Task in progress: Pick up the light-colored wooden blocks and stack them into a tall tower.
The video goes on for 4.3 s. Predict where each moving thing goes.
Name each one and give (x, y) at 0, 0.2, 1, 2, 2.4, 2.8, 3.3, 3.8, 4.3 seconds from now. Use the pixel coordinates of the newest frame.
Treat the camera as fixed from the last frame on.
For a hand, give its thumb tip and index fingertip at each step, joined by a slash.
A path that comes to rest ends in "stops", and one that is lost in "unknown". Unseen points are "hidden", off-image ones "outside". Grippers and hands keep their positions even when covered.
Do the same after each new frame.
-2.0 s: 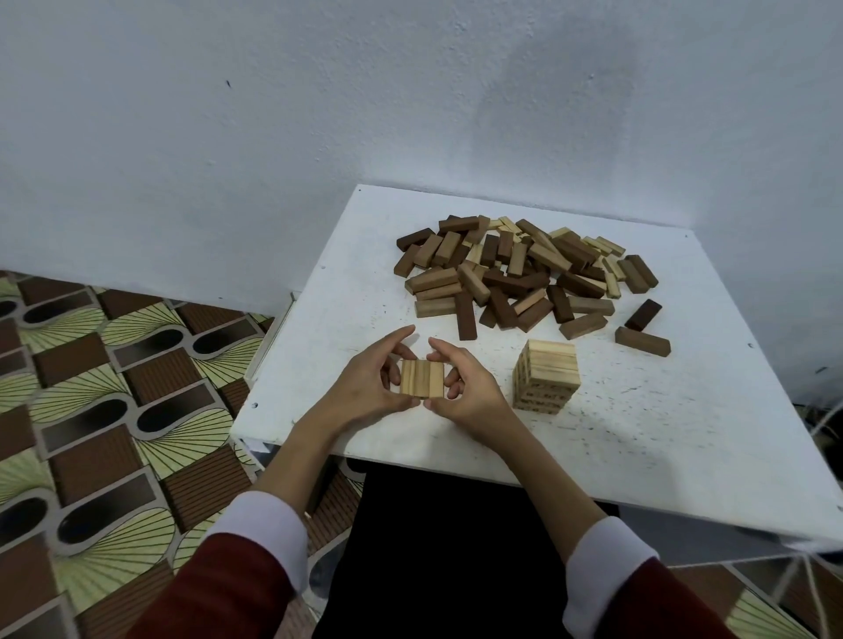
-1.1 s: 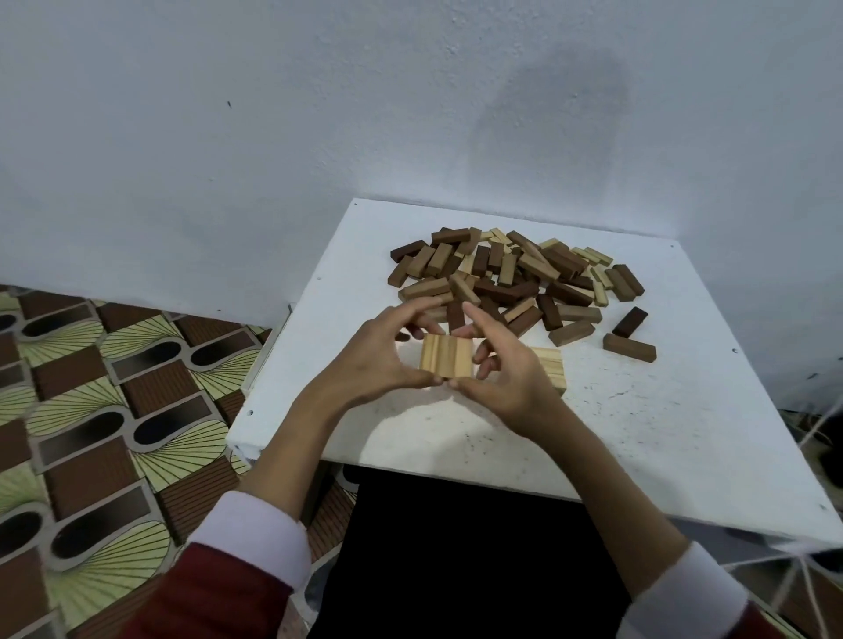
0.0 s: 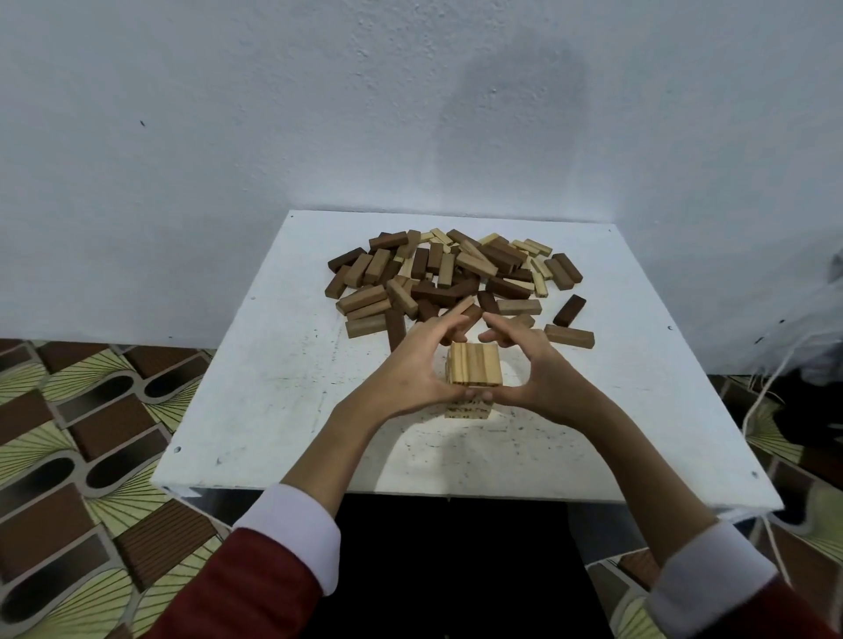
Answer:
left hand: (478, 390)/(467, 310) (477, 390)/(467, 310) (495, 379)/(470, 304) unknown

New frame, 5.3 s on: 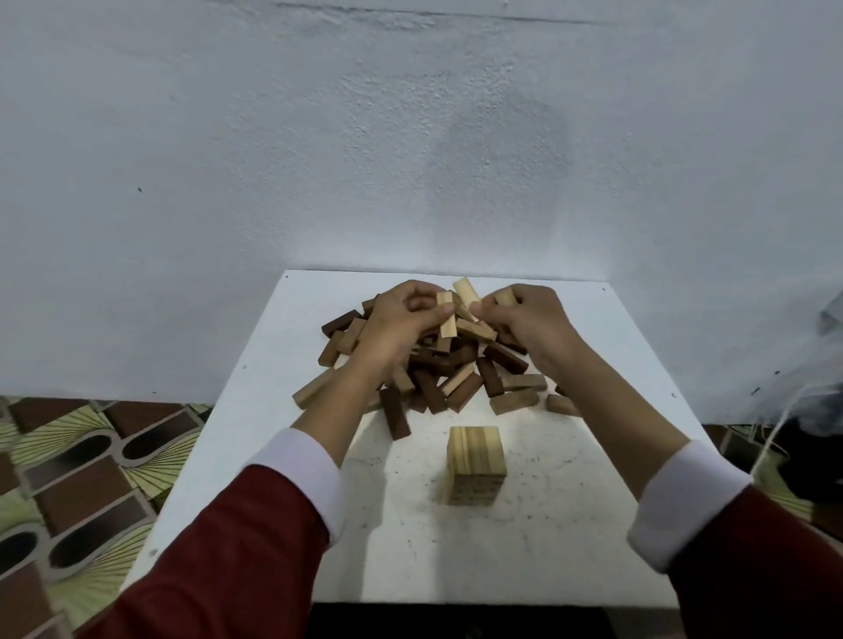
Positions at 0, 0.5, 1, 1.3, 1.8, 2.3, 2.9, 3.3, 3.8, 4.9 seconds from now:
row of three light wooden blocks: (461, 303) (351, 393) (354, 473) (354, 477) (361, 475) (365, 476) (362, 477) (363, 477) (362, 476) (431, 426)
left hand: (451, 308)/(443, 297) (349, 393)/(345, 370) (347, 468)/(350, 452) (313, 472)/(341, 437) (358, 503)/(352, 427) (365, 496)/(350, 426) (360, 502)/(351, 430) (361, 498)/(350, 428) (361, 500)/(351, 430) (429, 456)/(409, 369)
right hand: (469, 306)/(480, 310) (369, 372)/(367, 394) (370, 454)/(377, 440) (390, 461)/(378, 443) (399, 480)/(383, 436) (404, 480)/(393, 451) (398, 481)/(391, 454) (400, 479)/(389, 450) (398, 481)/(388, 450) (442, 453)/(435, 384)

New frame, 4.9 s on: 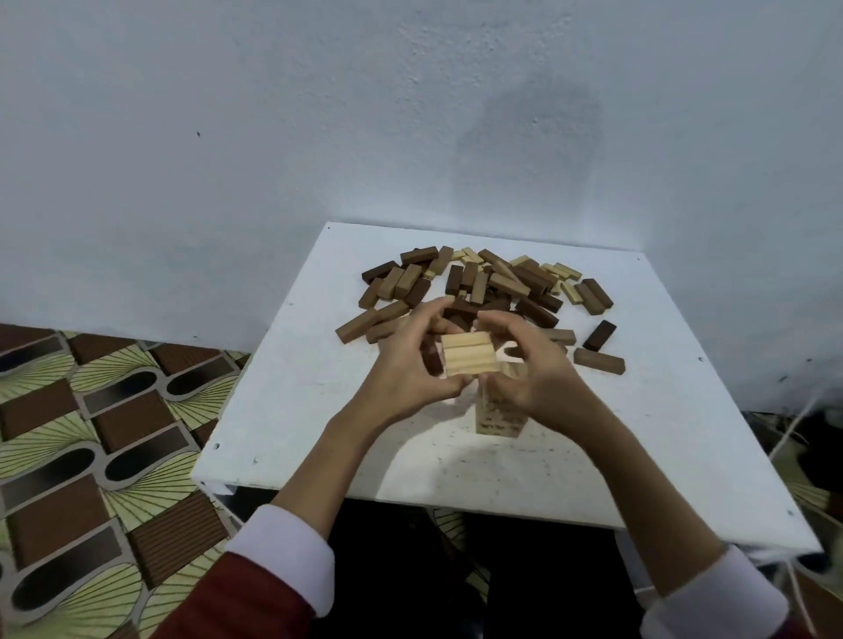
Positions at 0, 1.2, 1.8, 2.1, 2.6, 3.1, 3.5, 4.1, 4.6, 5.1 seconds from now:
row of three light wooden blocks: (469, 353) (513, 377) stops
left hand: (465, 380)/(451, 301) (514, 403)/(508, 315) (494, 342)/(487, 326) (474, 366)/(486, 350) (497, 397)/(484, 349) (495, 400)/(485, 351) (497, 399)/(484, 350) (499, 394)/(485, 344) (501, 416)/(484, 352) (500, 423)/(483, 354)
right hand: (478, 377)/(476, 315) (511, 407)/(517, 337) (532, 364)/(531, 335) (562, 375)/(530, 352) (540, 372)/(530, 350) (527, 398)/(524, 357) (524, 403)/(528, 355) (525, 395)/(533, 351) (547, 378)/(517, 356) (551, 384)/(519, 359)

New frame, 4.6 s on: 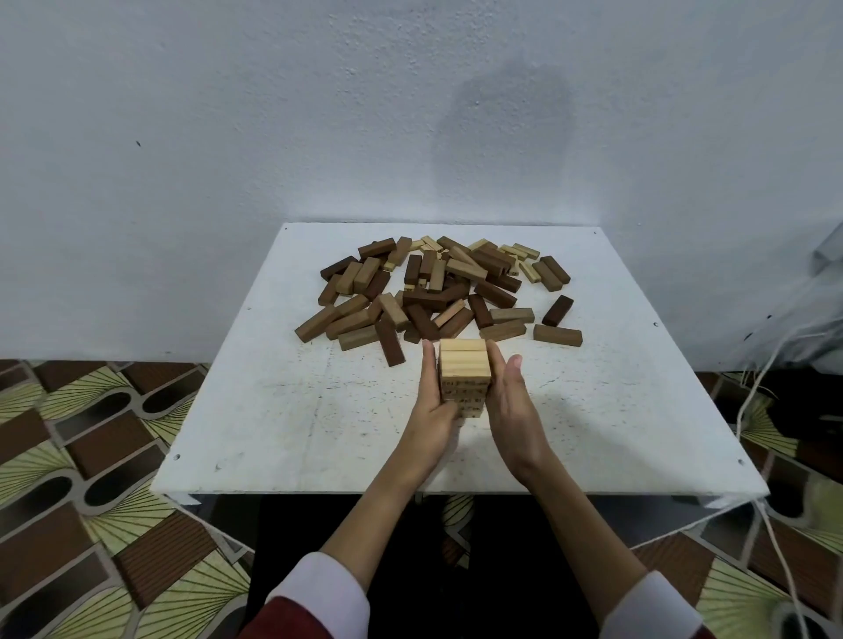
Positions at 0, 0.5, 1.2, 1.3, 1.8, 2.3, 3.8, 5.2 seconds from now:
row of three light wooden blocks: hidden hidden hidden hidden hidden hidden (438, 229) (350, 398)
left hand: (457, 397)/(437, 337) (457, 404)/(437, 338) (394, 339)/(409, 300) (391, 313)/(409, 285) (403, 273)/(413, 264) (403, 275)/(406, 268) (452, 249)/(442, 211) (362, 421)/(354, 369)
right hand: (497, 355)/(469, 338) (503, 361)/(475, 341) (500, 311)/(493, 304) (494, 297)/(488, 285) (433, 270)/(430, 270) (424, 269)/(407, 262) (488, 222)/(483, 227) (368, 385)/(366, 348)

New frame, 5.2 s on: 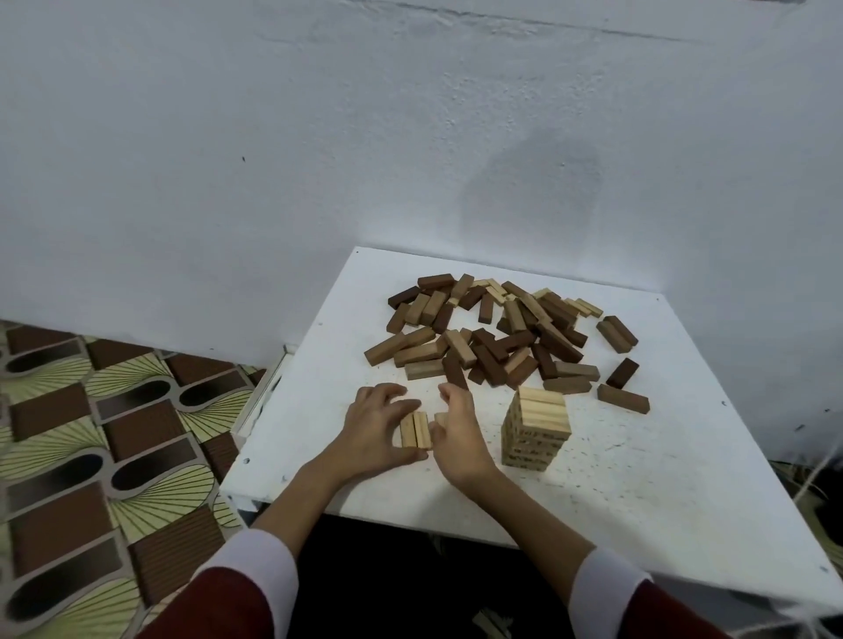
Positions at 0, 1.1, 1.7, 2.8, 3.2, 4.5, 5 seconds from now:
row of three light wooden blocks: (416, 430) (429, 433) (430, 433) (535, 384) (546, 404) stops
left hand: (431, 456)/(419, 401) (428, 454)/(431, 385) (431, 454)/(434, 383) (534, 410)/(534, 319) (550, 427)/(545, 339) (558, 391)/(523, 346) unknown
right hand: (435, 420)/(436, 382) (439, 454)/(442, 399) (435, 453)/(441, 398) (537, 409)/(545, 332) (548, 430)/(558, 357) (550, 415)/(563, 358) unknown

